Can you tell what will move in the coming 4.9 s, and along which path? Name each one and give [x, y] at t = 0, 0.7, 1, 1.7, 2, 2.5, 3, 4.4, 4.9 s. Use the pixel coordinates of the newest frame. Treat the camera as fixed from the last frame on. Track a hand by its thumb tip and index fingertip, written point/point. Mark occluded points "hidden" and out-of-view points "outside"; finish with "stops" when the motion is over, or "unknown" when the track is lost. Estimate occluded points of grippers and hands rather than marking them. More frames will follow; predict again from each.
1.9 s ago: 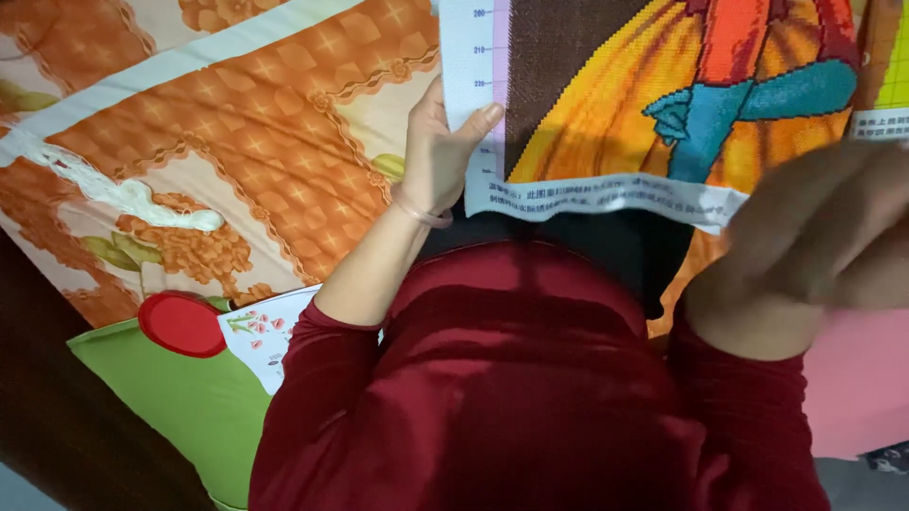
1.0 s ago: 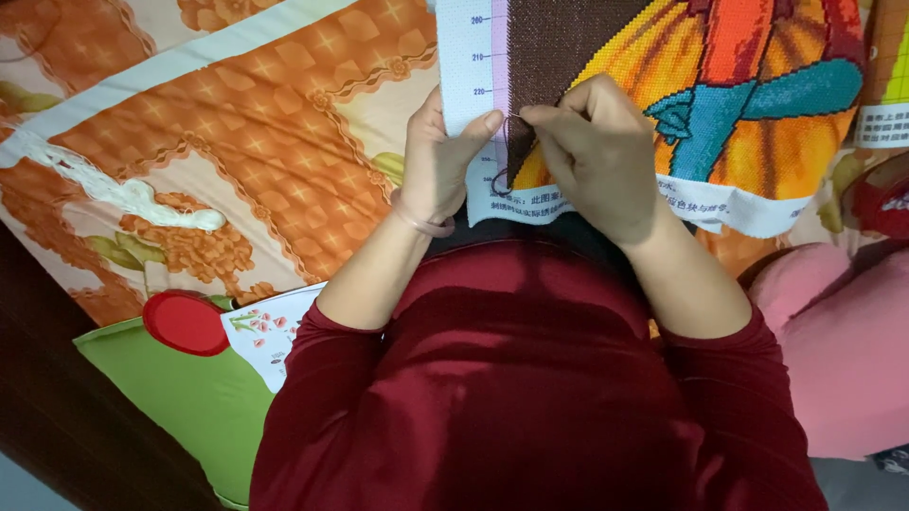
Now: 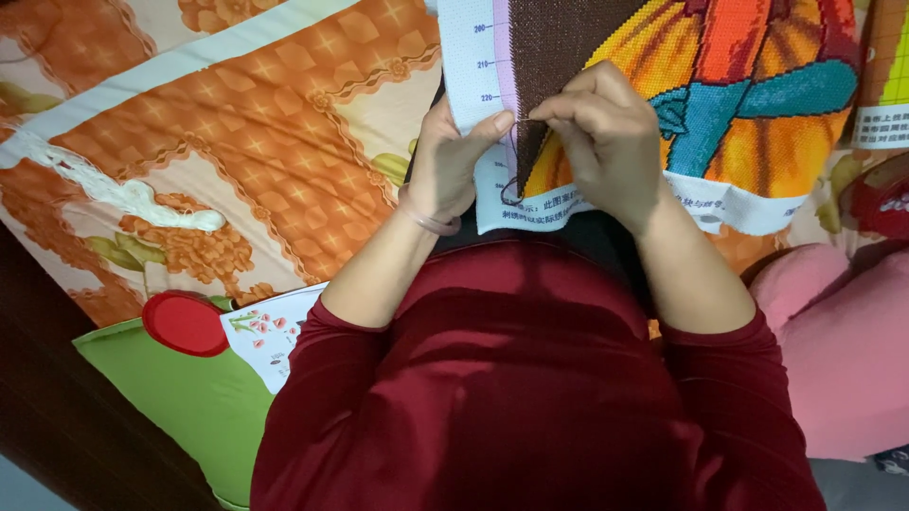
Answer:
sewing needle with brown thread: [523, 119] hidden hidden [525, 127] [557, 120] [629, 102] hidden [530, 121] [533, 125]
left hand: [509, 118]/[505, 77] [516, 124]/[509, 84] [518, 120]/[514, 88] [522, 128]/[516, 97] [520, 128]/[515, 102] [513, 122]/[504, 83] [509, 120]/[503, 79] [515, 117]/[511, 81] [518, 120]/[516, 89]
right hand: [550, 108]/[537, 110] [593, 90]/[615, 70] [710, 29]/[707, 0] [555, 124]/[537, 120] [532, 125]/[526, 127] [746, 89]/[724, 83] [577, 195]/[570, 215] [566, 106]/[542, 112] [556, 113]/[545, 119]

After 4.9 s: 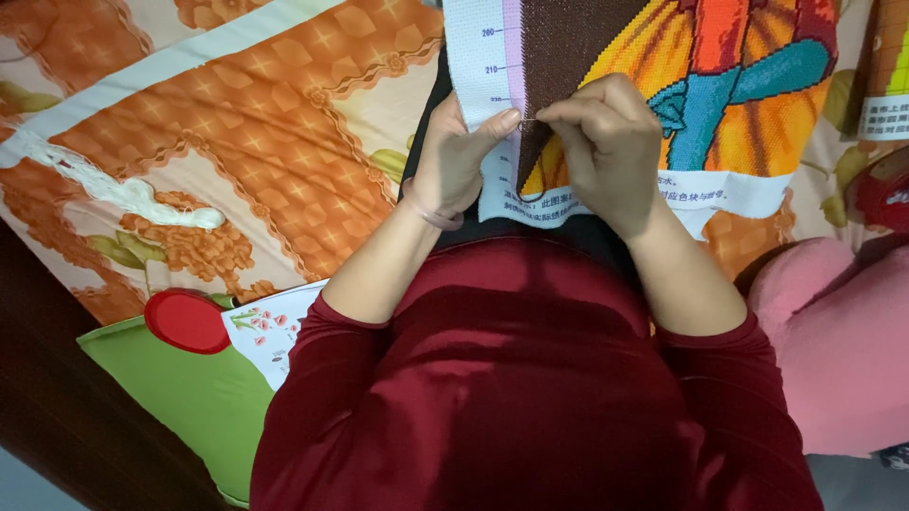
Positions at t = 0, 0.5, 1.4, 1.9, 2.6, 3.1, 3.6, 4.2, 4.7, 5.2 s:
left hand: [516, 116]/[513, 84] [517, 114]/[512, 81] [512, 107]/[505, 68] [511, 109]/[504, 71] [515, 110]/[508, 76] [515, 111]/[509, 78] [511, 106]/[498, 60] [508, 105]/[500, 70] [508, 109]/[499, 72] [512, 110]/[507, 71]
right hand: [554, 108]/[543, 114] [546, 105]/[533, 110] [557, 107]/[538, 101] [556, 107]/[538, 105] [557, 105]/[541, 109] [529, 118]/[518, 117] [726, 269]/[733, 311] [549, 108]/[534, 104] [551, 112]/[538, 106] [559, 105]/[538, 110]

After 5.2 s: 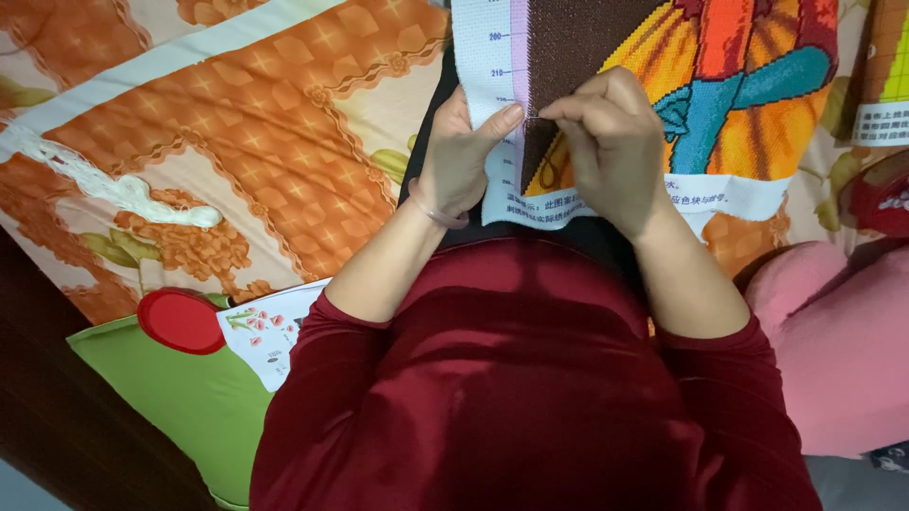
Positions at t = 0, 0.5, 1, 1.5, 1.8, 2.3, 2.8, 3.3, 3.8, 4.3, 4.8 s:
right hand: [565, 108]/[544, 112] [565, 111]/[549, 114] [551, 105]/[535, 113] [688, 130]/[720, 120] [565, 110]/[557, 106] [571, 120]/[546, 108] [557, 110]/[549, 105] [569, 108]/[550, 110] [531, 117]/[535, 127] unknown

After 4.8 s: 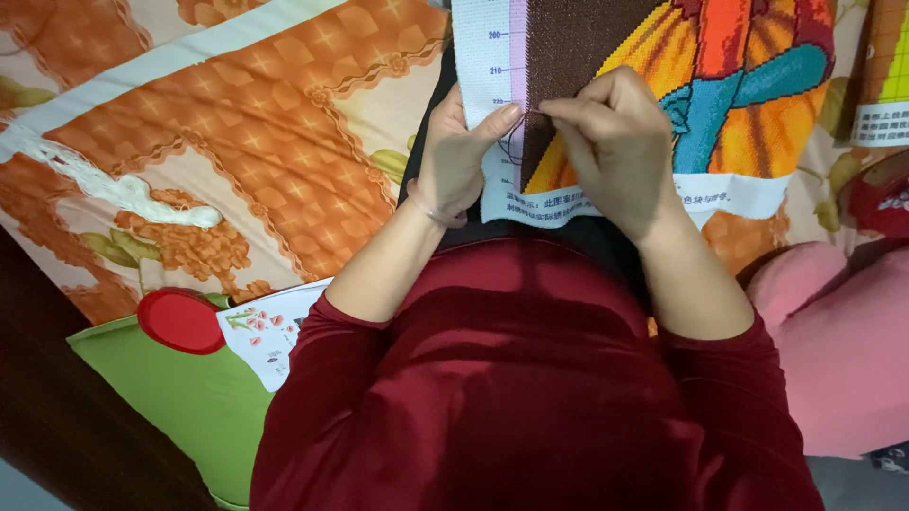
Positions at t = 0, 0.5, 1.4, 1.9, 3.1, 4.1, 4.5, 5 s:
right hand: [559, 108]/[547, 104] [554, 254]/[539, 269] [555, 112]/[541, 106] [550, 97]/[547, 99] [678, 76]/[669, 71] [561, 106]/[545, 100] [561, 106]/[547, 105] [555, 101]/[551, 99]

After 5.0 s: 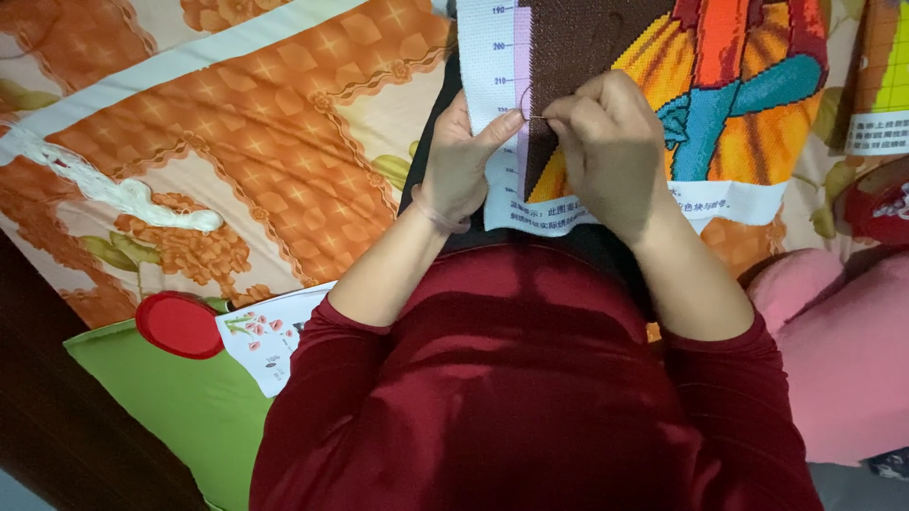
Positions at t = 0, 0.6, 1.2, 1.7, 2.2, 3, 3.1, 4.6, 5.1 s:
sewing needle with brown thread: [537, 118] [535, 122] hidden hidden [534, 114] [538, 115] [538, 115] [542, 123] [517, 125]
left hand: [517, 118]/[510, 82] [524, 117]/[518, 83] [518, 119]/[512, 87] [517, 115]/[507, 72] [516, 113]/[507, 78] [517, 114]/[510, 81] [518, 115]/[513, 79] [532, 119]/[532, 86] [524, 116]/[514, 85]
right hand: [557, 110]/[553, 108] [565, 112]/[550, 112] [536, 118]/[534, 121] [636, 131]/[627, 118] [558, 112]/[543, 105] [558, 109]/[555, 106] [559, 108]/[555, 106] [563, 115]/[557, 114] [539, 121]/[545, 139]

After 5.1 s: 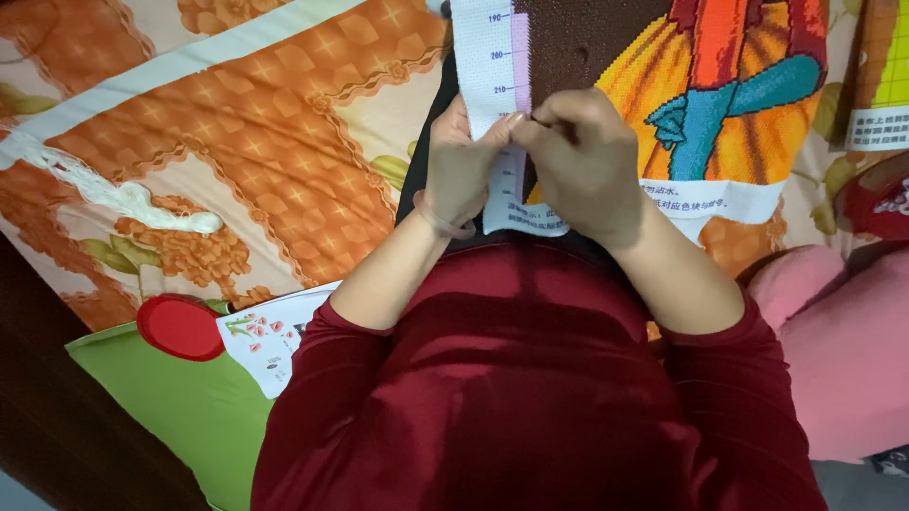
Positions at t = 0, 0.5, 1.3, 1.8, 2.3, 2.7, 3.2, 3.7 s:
sewing needle with brown thread: [513, 125] [518, 120] [527, 112] [534, 114] [537, 119] [544, 119] [554, 119] [528, 109]
left hand: [520, 115]/[510, 84] [511, 103]/[501, 62] [513, 110]/[505, 74] [516, 111]/[511, 75] [522, 114]/[518, 81] [514, 114]/[506, 79] [510, 106]/[501, 67] [509, 109]/[498, 73]
right hand: [535, 121]/[541, 138] [697, 224]/[656, 253] [553, 113]/[538, 103] [562, 104]/[545, 105] [561, 110]/[552, 110] [549, 104]/[541, 115] [581, 107]/[573, 110] [551, 107]/[539, 101]

